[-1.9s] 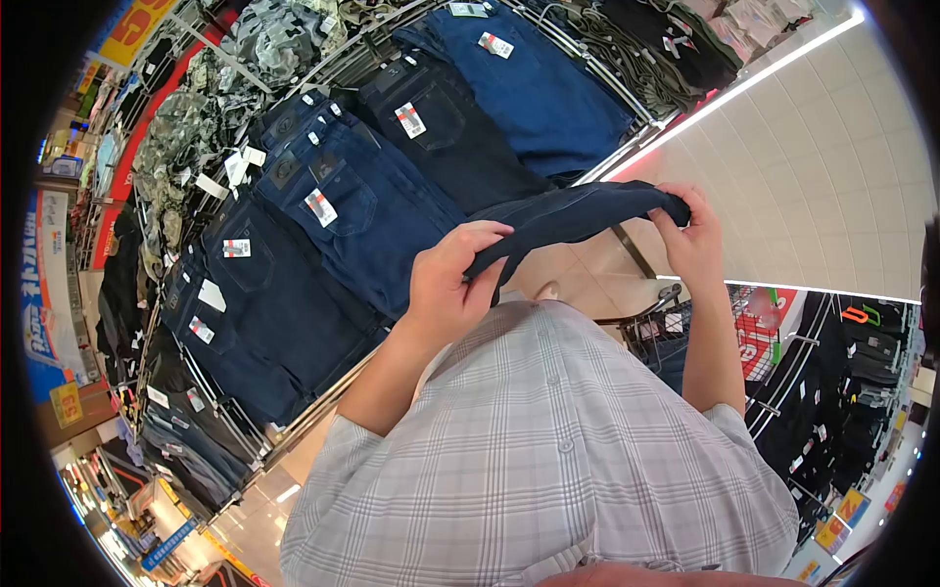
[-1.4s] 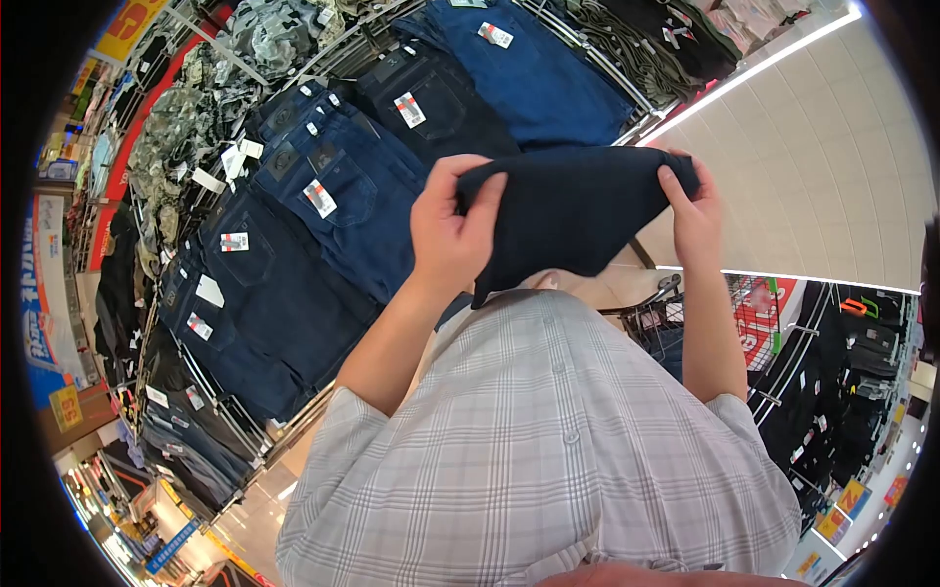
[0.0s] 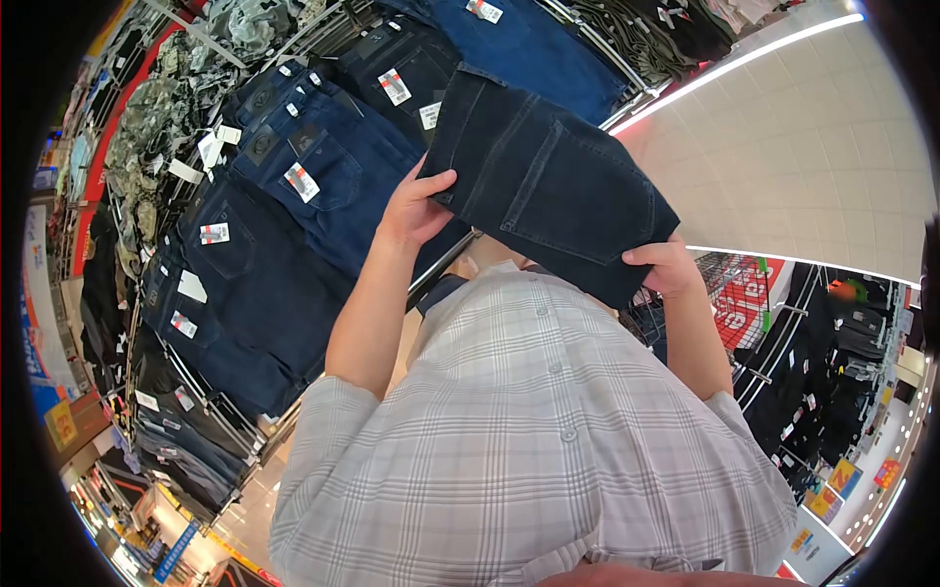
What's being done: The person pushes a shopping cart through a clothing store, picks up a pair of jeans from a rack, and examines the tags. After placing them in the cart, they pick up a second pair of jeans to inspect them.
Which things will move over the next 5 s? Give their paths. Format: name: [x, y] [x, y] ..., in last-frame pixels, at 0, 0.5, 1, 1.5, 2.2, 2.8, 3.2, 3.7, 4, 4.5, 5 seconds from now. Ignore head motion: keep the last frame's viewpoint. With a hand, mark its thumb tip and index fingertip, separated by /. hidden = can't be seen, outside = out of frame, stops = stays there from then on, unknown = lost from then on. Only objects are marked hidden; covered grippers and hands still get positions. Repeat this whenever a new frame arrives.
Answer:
dark folded denim shorts: [551, 183] [517, 182] [545, 187] [623, 212] [544, 227] [553, 224] [691, 332] [748, 373] [738, 365] [697, 357] [697, 357]
shopping cart with green trim: [717, 301] [717, 301] [717, 301] [717, 301] [717, 301] [717, 301] [717, 301] [717, 301] [728, 416] [723, 404] [739, 416]
left hand: [452, 175]/[459, 141] [471, 184]/[473, 144] [459, 180]/[457, 147] [519, 201]/[486, 173] [534, 207]/[551, 156] [595, 234]/[611, 189] [645, 257]/[653, 225] [641, 403]/[667, 372] [628, 410]/[652, 384] [628, 410]/[652, 388] [621, 394]/[621, 388]
right hand: [634, 257]/[617, 207] [597, 199]/[580, 198] [642, 230]/[612, 206] [661, 238]/[634, 212] [604, 303]/[566, 268] [602, 329]/[597, 287] [720, 369]/[719, 347] [774, 393]/[772, 386] [766, 386]/[763, 380] [680, 404]/[681, 403] [646, 459]/[671, 447]

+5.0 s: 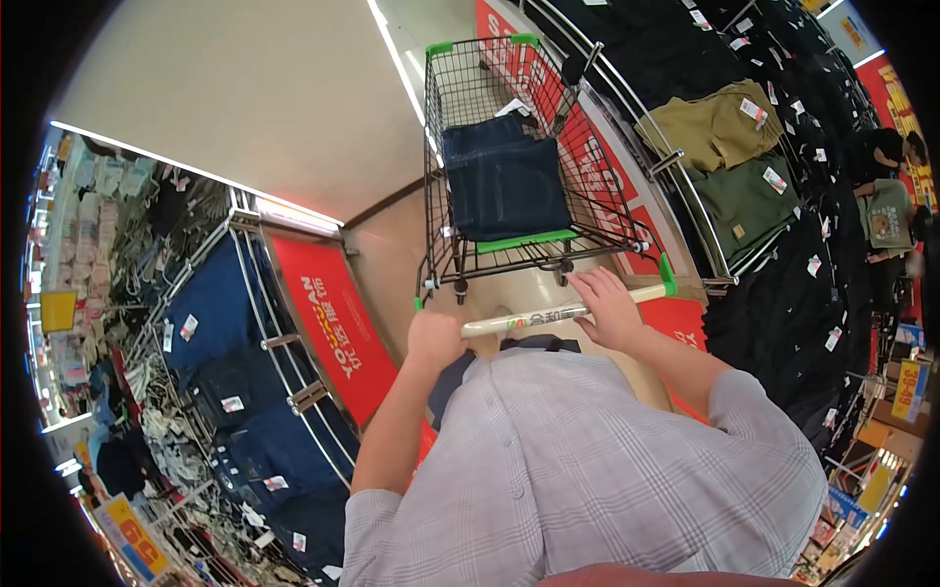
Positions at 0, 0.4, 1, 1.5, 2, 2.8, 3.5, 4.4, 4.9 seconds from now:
shopping cart with green trim: [521, 176] [523, 162] [411, 156] [406, 126] [482, 81] [458, 124] [344, 236] [325, 263] [360, 321]
left hand: [461, 338]/[452, 336] [476, 312]/[465, 312] [472, 271]/[465, 270] [474, 244]/[466, 244] [485, 223]/[475, 225] [482, 225]/[477, 227] [421, 356]/[405, 344] [453, 428]/[451, 428] [464, 462]/[463, 460]
right hand: [578, 318]/[573, 278] [595, 283]/[588, 269] [593, 243]/[580, 227] [592, 201]/[580, 195] [594, 172]/[583, 168] [576, 208]/[578, 191] [483, 266]/[506, 259] [409, 293]/[427, 291] [411, 305]/[423, 301]

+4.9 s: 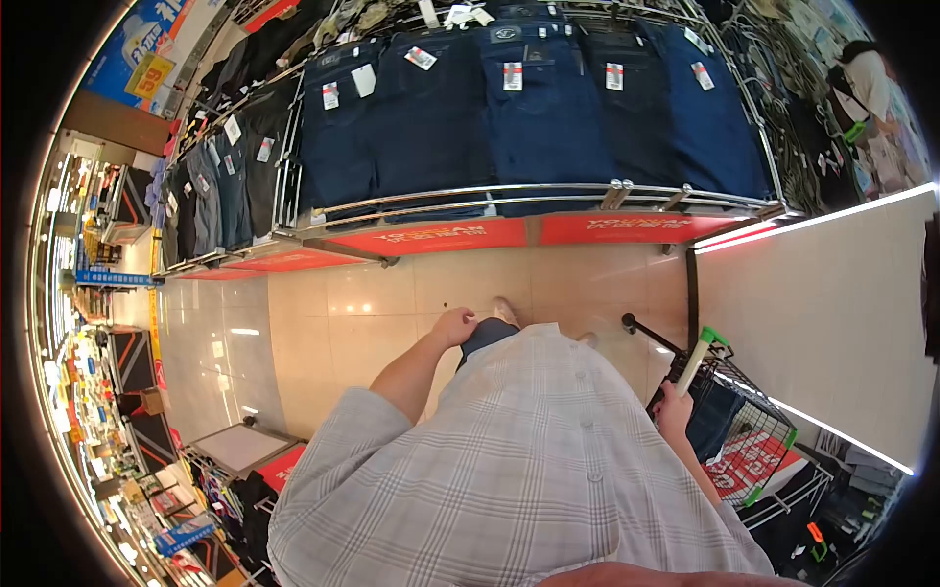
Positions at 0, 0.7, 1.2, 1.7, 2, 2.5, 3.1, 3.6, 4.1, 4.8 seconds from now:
shopping cart with green trim: [727, 426] [680, 398] [686, 349] [651, 321] [616, 321] [576, 305] [575, 307] [579, 302] [581, 301] [573, 305]
dark jeans with an m logo patch: [433, 117] [433, 117] [433, 117] [433, 117] [425, 116] [410, 107] [401, 100] [418, 107] [418, 118] [411, 123]
left hand: [475, 324]/[472, 317] [431, 299]/[431, 295] [411, 189]/[403, 173] [397, 160]/[370, 148] [385, 128]/[369, 132] [390, 138]/[389, 140] [368, 113]/[351, 103] [391, 88]/[383, 85] [382, 109]/[379, 108] [378, 132]/[383, 131]
right hand: [667, 381]/[662, 389] [629, 364]/[636, 358] [611, 338]/[621, 338] [591, 302]/[598, 300] [574, 293]/[578, 289] [552, 277]/[558, 272] [551, 278]/[556, 273] [546, 276]/[552, 270] stops

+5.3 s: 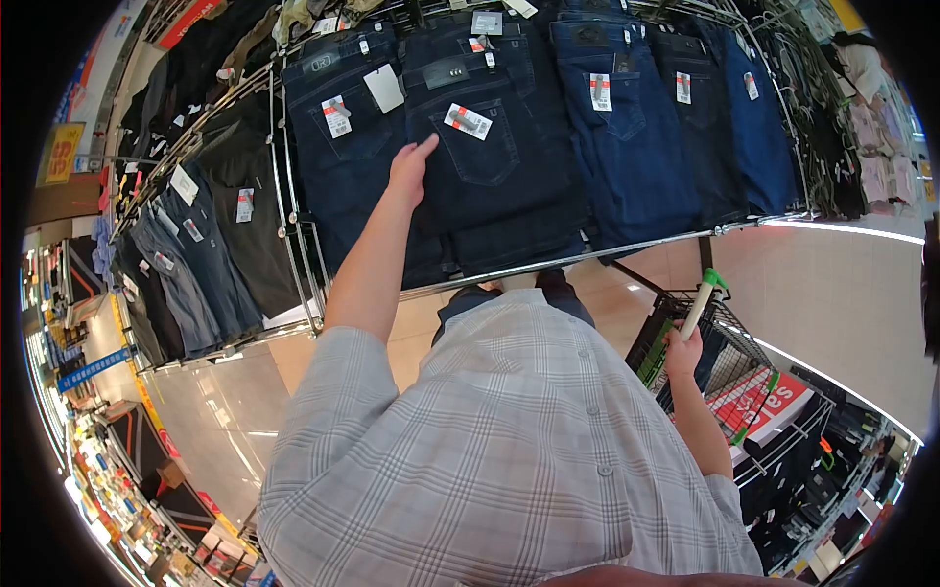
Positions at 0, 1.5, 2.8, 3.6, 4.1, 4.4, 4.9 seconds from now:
dark jeans with an m logo patch: [488, 164] [521, 186] [520, 218] [512, 221] [515, 225] stops
left hand: [434, 136]/[418, 142] [466, 184]/[479, 177] [460, 202]/[473, 207] [448, 198]/[465, 203] [454, 213]/[468, 213] [450, 209]/[463, 207] [440, 204]/[458, 205]
right hand: [672, 330]/[675, 323] [580, 205]/[586, 170] [576, 188]/[570, 182] [573, 220]/[570, 203] [580, 231]/[577, 215] [592, 223]/[579, 216] [586, 223]/[576, 218]

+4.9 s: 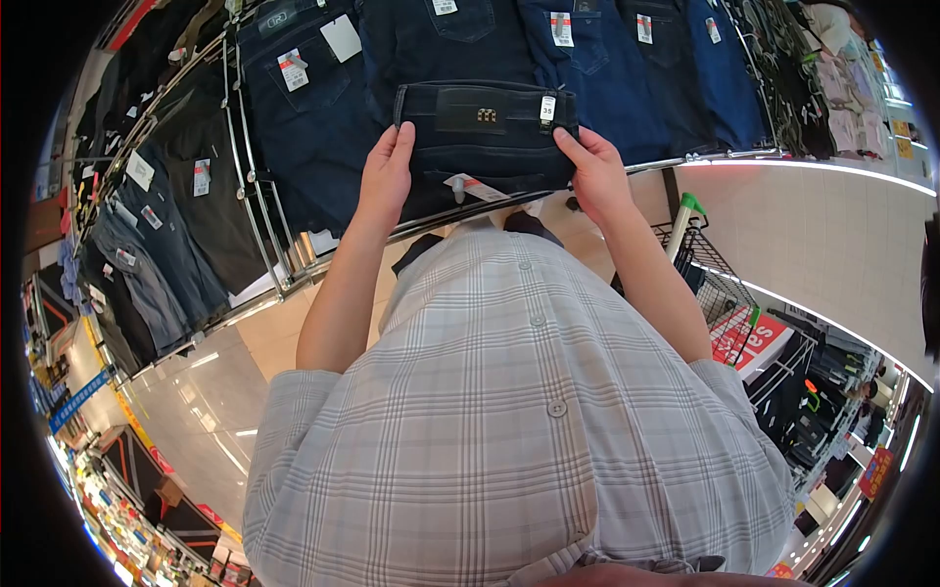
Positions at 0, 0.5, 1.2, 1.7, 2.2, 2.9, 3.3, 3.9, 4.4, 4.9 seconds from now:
dark jeans with an m logo patch: [485, 147] [495, 135] [482, 131] [447, 140] [423, 151] [443, 121] [466, 124] [472, 57] [468, 85] [472, 124]
left hand: [406, 124]/[424, 127] [497, 140]/[476, 112] [394, 111]/[409, 103] [365, 100]/[363, 92] [340, 120]/[359, 91] [309, 80]/[304, 80] [334, 86]/[339, 84] [223, 17]/[237, 12] [261, 48]/[279, 48] [298, 92]/[318, 87]
right hand: [560, 132]/[549, 130] [496, 143]/[498, 138] [563, 111]/[557, 108] [559, 134]/[561, 102] [490, 131]/[527, 94] [576, 72]/[564, 77] [597, 76]/[586, 78] outside [652, 13]/[640, 18] [634, 67]/[626, 63]

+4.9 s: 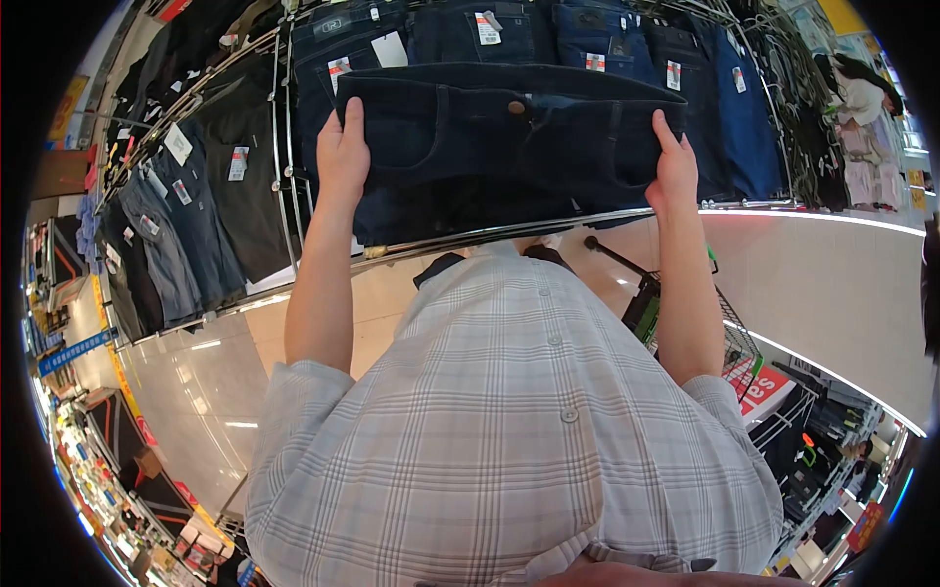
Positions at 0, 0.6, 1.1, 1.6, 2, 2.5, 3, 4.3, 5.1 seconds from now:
dark jeans with an m logo patch: [507, 153] [507, 153] [511, 168] [511, 164] [509, 165] [507, 165] [502, 158] [522, 152] [544, 150]
left hand: [352, 99]/[369, 98] [350, 104]/[370, 101] [371, 121]/[387, 114] [370, 120]/[380, 112] [370, 119]/[378, 110] [363, 120]/[377, 114] [358, 136]/[371, 129] [378, 159]/[385, 144] [385, 159]/[391, 147]
right hand: [658, 114]/[652, 110] [663, 116]/[657, 115] [652, 134]/[645, 131] [653, 131]/[647, 126] [654, 129]/[646, 125] [652, 126]/[644, 124] [650, 107]/[636, 106] [637, 82]/[612, 82] [658, 78]/[632, 76]

